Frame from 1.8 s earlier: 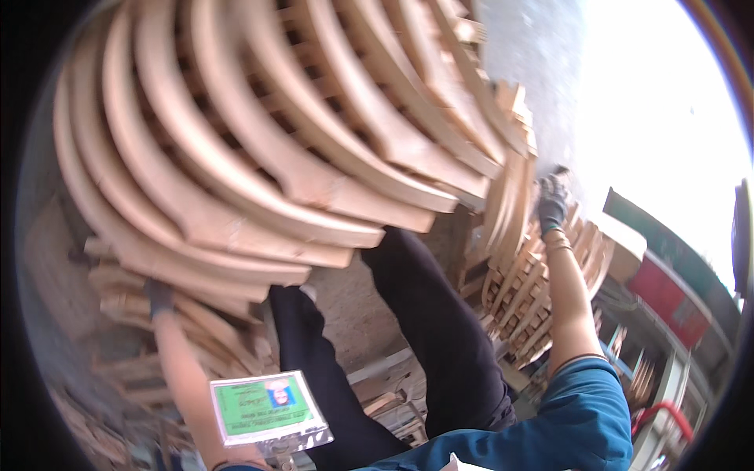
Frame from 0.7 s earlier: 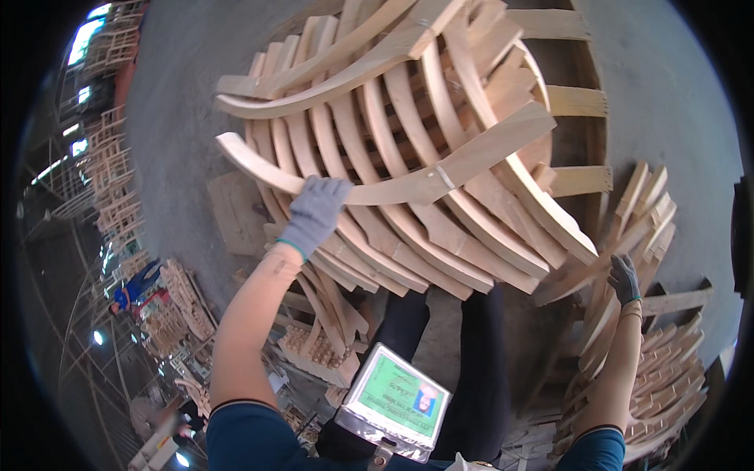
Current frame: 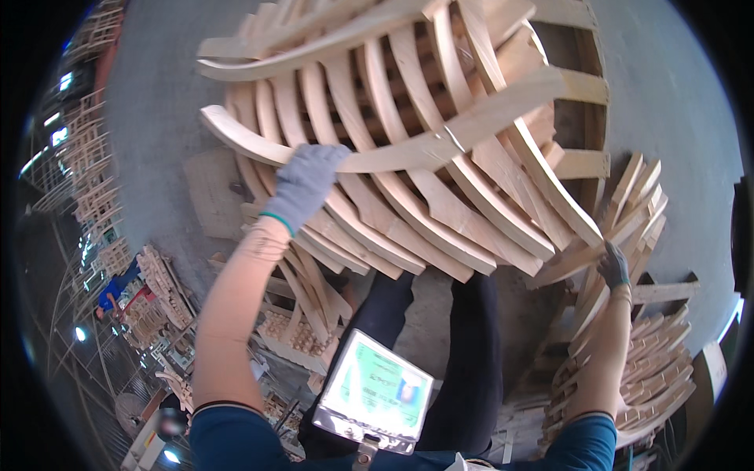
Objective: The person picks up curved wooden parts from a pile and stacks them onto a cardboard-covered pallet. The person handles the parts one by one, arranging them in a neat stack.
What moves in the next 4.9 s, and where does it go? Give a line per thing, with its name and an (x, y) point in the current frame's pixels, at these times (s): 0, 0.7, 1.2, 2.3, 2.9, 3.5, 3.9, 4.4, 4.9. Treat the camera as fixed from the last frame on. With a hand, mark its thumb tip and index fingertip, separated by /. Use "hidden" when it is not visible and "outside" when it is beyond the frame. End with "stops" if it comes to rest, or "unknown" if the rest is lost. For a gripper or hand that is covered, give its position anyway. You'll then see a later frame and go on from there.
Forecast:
curved wooden part: (377, 160) (383, 161) (397, 167) (389, 84) (368, 94) stops
curved wooden part: (603, 245) (673, 231) (329, 108) (322, 88) stops
curved wooden part: (296, 251) (296, 251) (296, 251) (296, 251) (296, 251) (304, 245) (281, 267) (350, 261) (374, 189)
curved wooden part: hidden hidden hidden (617, 271) (620, 281) (593, 326) (605, 177) (382, 169) (381, 142)
left hand: (331, 175)/(343, 148) (338, 165)/(351, 149) (361, 172)/(367, 161) (329, 155)/(319, 119) (270, 269)/(256, 258) (305, 246)/(310, 243) (291, 312)/(287, 300) (322, 265)/(326, 255) (345, 206)/(346, 188)
right hand: (608, 246)/(610, 236) (662, 236)/(662, 217) (363, 120)/(351, 91) (609, 266)/(614, 272) (622, 275)/(616, 271) (584, 309)/(589, 305) (561, 255)/(581, 222) (374, 187)/(358, 175) (393, 156)/(375, 132)

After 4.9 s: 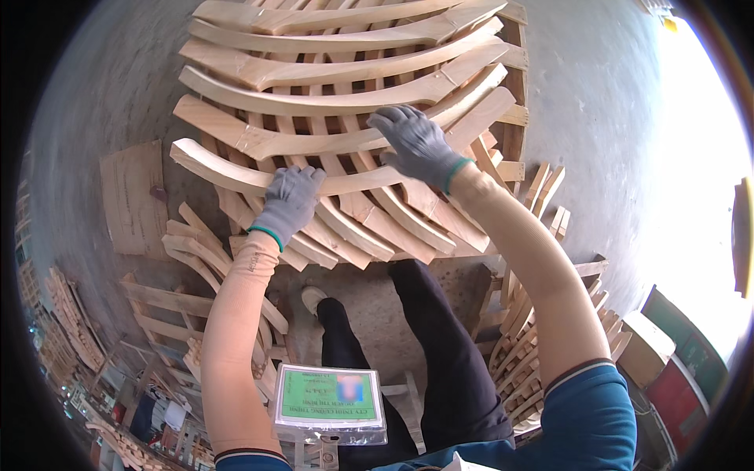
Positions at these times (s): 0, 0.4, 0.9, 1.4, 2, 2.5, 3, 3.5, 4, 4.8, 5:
curved wooden part: (342, 184) (371, 174) (357, 175) (358, 178) (343, 161) stops
curved wooden part: (230, 268) hidden hidden hidden (226, 267) (223, 298) (299, 335) (344, 244) (356, 223) stops
curved wooden part: (521, 224) (521, 224) (516, 234) (539, 256) (521, 288) (453, 195) (343, 232) (348, 204) stops
curved wooden part: hidden hidden hidden hidden hidden hidden (227, 278) (227, 278) (227, 278) (238, 286) (239, 300)
left hand: (315, 199)/(318, 180) (317, 195)/(319, 167) (295, 200)/(302, 167) (313, 197)/(317, 165) (244, 263)/(240, 267) (242, 314)/(239, 304) (277, 343)/(280, 329) (336, 254)/(344, 230) (332, 268)/(324, 247) (229, 260)/(230, 261) (226, 274)/(228, 275)
right hand: (390, 147)/(380, 123) (546, 217)/(548, 211) (513, 229)/(520, 232) (539, 244)/(532, 247) (535, 254)/(532, 254) (442, 237)/(456, 206) (331, 264)/(318, 228) (349, 214)/(344, 190) (518, 247)/(521, 240) (496, 296)/(504, 292) (526, 282)/(537, 280)

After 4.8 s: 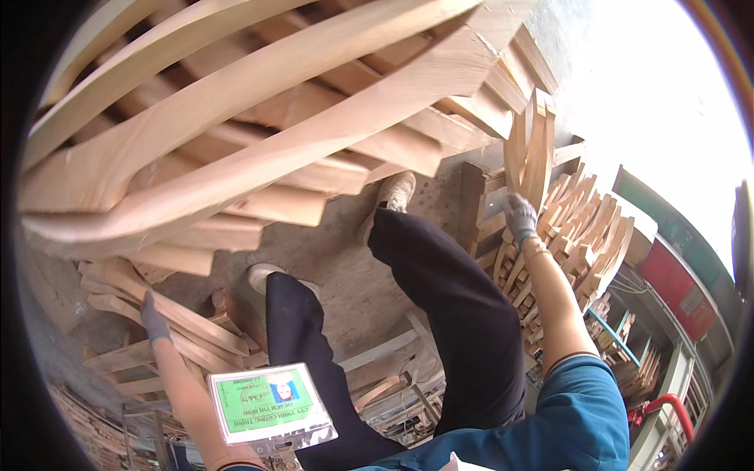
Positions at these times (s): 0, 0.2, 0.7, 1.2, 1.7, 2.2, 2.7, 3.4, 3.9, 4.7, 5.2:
curved wooden part: (171, 310) (177, 333) (163, 390) (270, 355) (333, 355) (334, 276) (319, 253) (325, 267) (370, 251) (336, 244) (338, 249)
curved wooden part: (533, 177) (527, 169) (511, 174) (573, 168) (354, 245) (309, 209) (303, 211) (298, 221) (323, 212) (310, 224) (310, 224)
left hand: (143, 286)/(149, 284) (142, 311)/(149, 307) (195, 393)/(183, 382) (286, 420)/(256, 408) (373, 334)/(366, 309) (357, 274)/(349, 244) (342, 236)/(336, 206) (336, 254)/(330, 220) (351, 261)/(345, 231) (302, 256)/(258, 272) (296, 247)/(290, 230)
right hand: (498, 202)/(504, 194) (524, 177)/(535, 172) (531, 166)/(527, 165) (599, 188)/(597, 173) (448, 254)/(431, 233) (427, 166)/(440, 99) (509, 172)/(518, 145) (387, 205)/(363, 173) (431, 190)/(429, 155) (436, 193)/(413, 196) unknown

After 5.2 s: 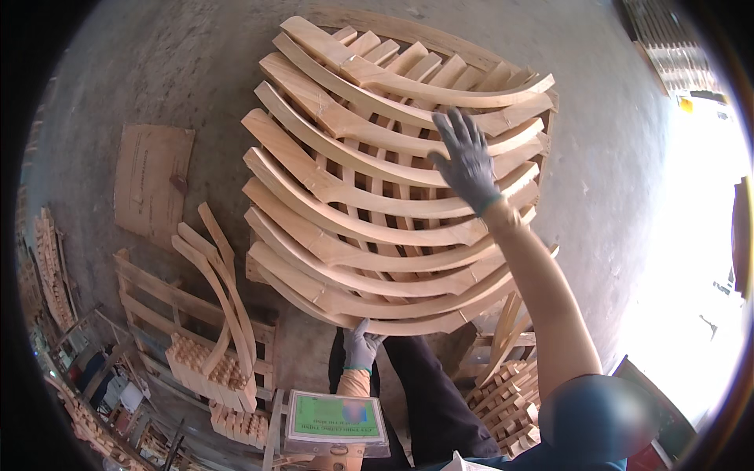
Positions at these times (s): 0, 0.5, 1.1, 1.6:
curved wooden part: (383, 327) (372, 330) (366, 327) (366, 327)
curved wooden part: (418, 91) (402, 85) (415, 78) (415, 74)
curved wooden part: (406, 114) (384, 106) (400, 100) (396, 93)
right hand: (433, 156)/(434, 120) (411, 123)/(402, 86) (428, 105)/(400, 86) (434, 109)/(411, 81)

